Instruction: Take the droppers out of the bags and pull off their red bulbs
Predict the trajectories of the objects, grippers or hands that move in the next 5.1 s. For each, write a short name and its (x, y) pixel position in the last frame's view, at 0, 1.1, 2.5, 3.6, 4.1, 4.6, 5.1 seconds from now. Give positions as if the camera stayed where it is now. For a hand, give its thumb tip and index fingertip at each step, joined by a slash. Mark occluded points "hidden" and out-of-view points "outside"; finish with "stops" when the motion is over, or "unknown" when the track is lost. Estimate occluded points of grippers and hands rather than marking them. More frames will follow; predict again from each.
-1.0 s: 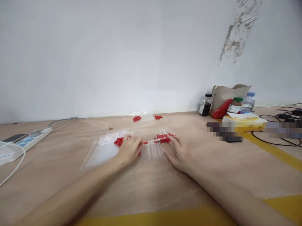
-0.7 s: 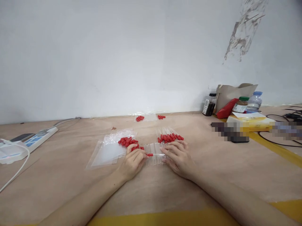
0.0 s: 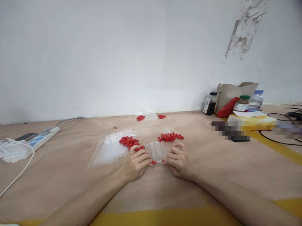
red rubber bulb: (153, 163) hidden (132, 135) hidden hidden hidden hidden
red rubber bulb: hidden hidden hidden hidden hidden (156, 132) (154, 156)
left hand: (153, 162)/(152, 163) (144, 150)/(148, 149) (130, 137)/(130, 136) (140, 132)/(139, 133) (168, 142)/(164, 133) (155, 133)/(157, 132) (147, 158)/(151, 157)
right hand: (164, 161)/(164, 162) (174, 150)/(171, 150) (169, 158)/(169, 151) (169, 157)/(169, 150) (170, 155)/(170, 150) (171, 152)/(171, 145) (166, 156)/(162, 150)

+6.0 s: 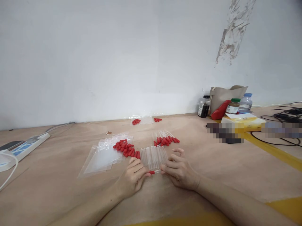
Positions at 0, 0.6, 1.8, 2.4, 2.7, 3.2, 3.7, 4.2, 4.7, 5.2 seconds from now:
red rubber bulb: (151, 172) (129, 147) hidden hidden hidden hidden hidden hidden hidden hidden
clear glass dropper tube: (159, 171) (172, 148) hidden hidden hidden hidden hidden hidden hidden hidden
red rubber bulb: hidden hidden hidden hidden (157, 138) (144, 158) (151, 164) (152, 170) (113, 137) (117, 137)
clear glass dropper tube: hidden hidden hidden hidden hidden (158, 157) (159, 163) (159, 169) (173, 151) hidden
left hand: (149, 174)/(150, 175) (127, 151)/(131, 144) (116, 135)/(116, 136) (161, 140)/(159, 139) (159, 140)/(157, 139) (141, 160)/(142, 156) (152, 167)/(155, 161) (147, 169)/(150, 169) (112, 140)/(113, 135) (117, 138)/(115, 138)
right hand: (164, 170)/(162, 171) (176, 150)/(174, 151) (167, 155)/(166, 153) (175, 149)/(170, 150) (173, 151)/(170, 150) (165, 160)/(163, 144) (162, 164)/(159, 164) (168, 165)/(167, 168) (178, 154)/(174, 152) (169, 155)/(167, 152)

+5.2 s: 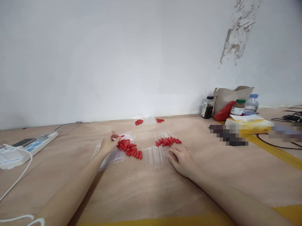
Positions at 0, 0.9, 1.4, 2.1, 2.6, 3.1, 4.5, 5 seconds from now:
red rubber bulb: hidden (164, 140) (148, 149) (153, 166) (141, 153) (131, 135) hidden hidden
clear glass dropper tube: hidden hidden (161, 147) (160, 166) (173, 148) hidden hidden hidden
left hand: (121, 137)/(119, 137) (171, 144)/(167, 140) (146, 151)/(147, 151) (154, 167)/(154, 166) (137, 155)/(141, 151) (132, 136)/(131, 134) unknown
right hand: (170, 155)/(169, 152) (176, 150)/(175, 148) (173, 150)/(174, 137) (164, 166)/(161, 166) (179, 149)/(175, 150) (179, 155)/(174, 153) (176, 151)/(173, 151) (165, 165)/(162, 154)

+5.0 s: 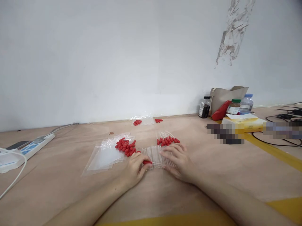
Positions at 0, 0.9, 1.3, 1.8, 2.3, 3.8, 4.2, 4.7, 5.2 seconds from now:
red rubber bulb: (147, 162) (143, 164) (123, 142) (120, 140) (123, 137) hidden hidden hidden hidden
clear glass dropper tube: (159, 164) (168, 157) (175, 149) hidden hidden hidden hidden hidden hidden
red rubber bulb: hidden hidden hidden hidden hidden (144, 156) (148, 162) (152, 167) (152, 172)
clear glass dropper tube: hidden hidden hidden hidden hidden (156, 147) (159, 159) (157, 166) (158, 171)
left hand: (150, 164)/(149, 163) (144, 165)/(147, 164) (130, 148)/(133, 143) (120, 141)/(117, 139) (128, 138)/(126, 138) (143, 158)/(141, 158) (146, 164)/(145, 163) (152, 169)/(152, 166) (150, 171)/(150, 173)
right hand: (164, 165)/(161, 154) (172, 158)/(170, 160) (180, 153)/(176, 150) (176, 154)/(172, 153) (174, 151)/(172, 155) (177, 144)/(173, 142) (163, 163)/(159, 154) (162, 167)/(158, 166) (164, 170)/(162, 171)

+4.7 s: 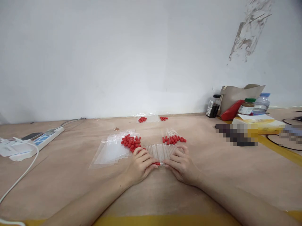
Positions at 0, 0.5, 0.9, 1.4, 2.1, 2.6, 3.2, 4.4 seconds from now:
red rubber bulb: (157, 163) (158, 169) (145, 161) (136, 139) hidden hidden hidden hidden
clear glass dropper tube: (163, 163) (164, 168) (178, 158) (184, 146) hidden hidden hidden hidden
red rubber bulb: hidden hidden hidden hidden hidden hidden (167, 134) (157, 163)
clear glass dropper tube: hidden hidden hidden hidden hidden hidden (174, 131) (164, 163)
left hand: (157, 166)/(158, 163) (155, 168)/(156, 169) (144, 161)/(147, 162) (134, 140)/(137, 136) (147, 142)/(144, 143) (177, 143)/(172, 136) (168, 135)/(168, 136) (158, 164)/(159, 163)
right hand: (168, 164)/(164, 163) (170, 167)/(167, 168) (180, 157)/(177, 159) (186, 146)/(182, 145) (183, 153)/(178, 149) (184, 149)/(178, 146) (183, 147)/(178, 144) (169, 162)/(166, 163)

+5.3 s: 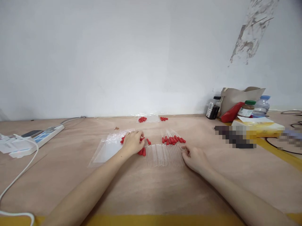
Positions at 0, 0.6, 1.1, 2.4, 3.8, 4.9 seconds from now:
red rubber bulb: hidden hidden (171, 139) (155, 159) (141, 138) hidden
clear glass dropper tube: hidden hidden hidden (164, 160) (176, 148) hidden
left hand: (142, 140)/(143, 139) (156, 141)/(154, 142) (177, 141)/(171, 139) (154, 162)/(157, 157) (143, 138)/(142, 137) (179, 140)/(171, 141)
right hand: (186, 152)/(182, 149) (183, 150)/(179, 149) (186, 147)/(182, 145) (168, 160)/(163, 158) (179, 150)/(174, 150) (186, 150)/(185, 147)

